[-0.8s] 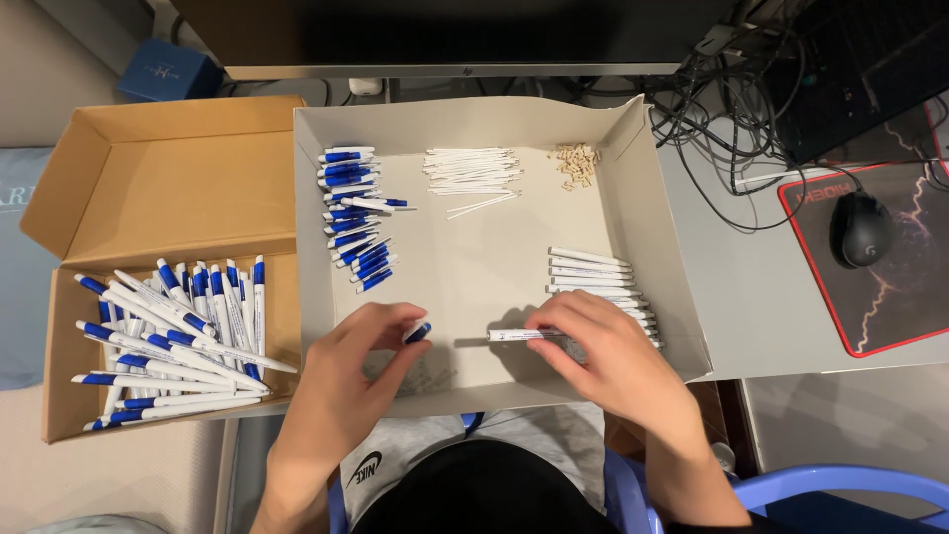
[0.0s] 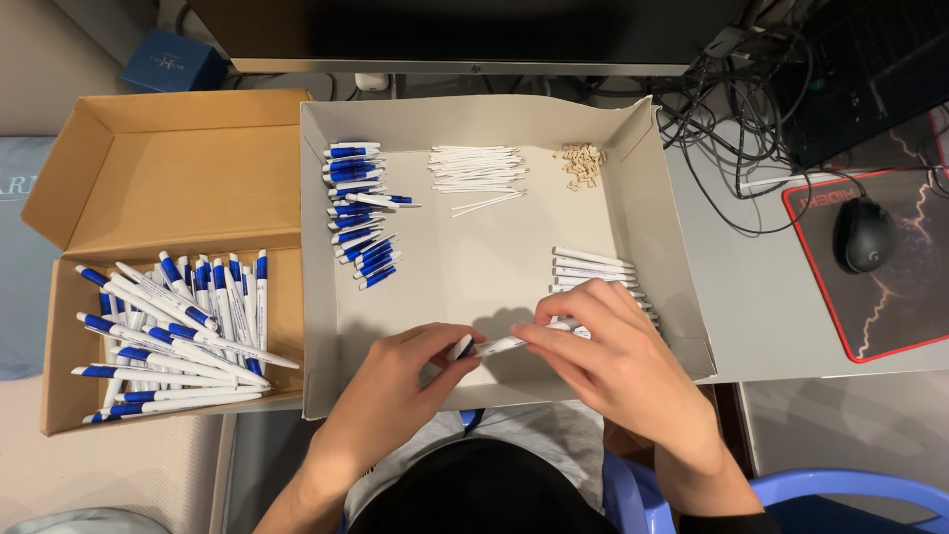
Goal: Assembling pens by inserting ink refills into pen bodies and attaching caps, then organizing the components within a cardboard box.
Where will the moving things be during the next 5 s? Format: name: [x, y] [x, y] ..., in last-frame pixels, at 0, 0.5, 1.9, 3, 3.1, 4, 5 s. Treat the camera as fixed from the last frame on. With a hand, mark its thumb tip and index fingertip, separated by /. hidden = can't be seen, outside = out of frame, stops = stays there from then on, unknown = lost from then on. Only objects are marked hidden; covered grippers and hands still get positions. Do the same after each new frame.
blue and white pen cap: [460, 347] [452, 344] [436, 330] [432, 330] [432, 330] [434, 325] [420, 185]
white pen barrel: [534, 337] [578, 321] [587, 297] hidden hidden hidden hidden
thin white ink refill: hidden [501, 337] [483, 297] [481, 298] [481, 298] [483, 295] [557, 286]
left hand: [475, 361]/[483, 349] [463, 352]/[473, 352] [453, 345]/[454, 344] [450, 343]/[450, 341] [450, 343]/[449, 341] [451, 341]/[453, 340] [417, 193]/[410, 208]
right hand: [535, 341]/[518, 330] [577, 329]/[565, 314] [588, 309]/[591, 293] [507, 285]/[522, 285] [518, 290]/[509, 287] [524, 285]/[518, 287] [566, 295]/[559, 287]

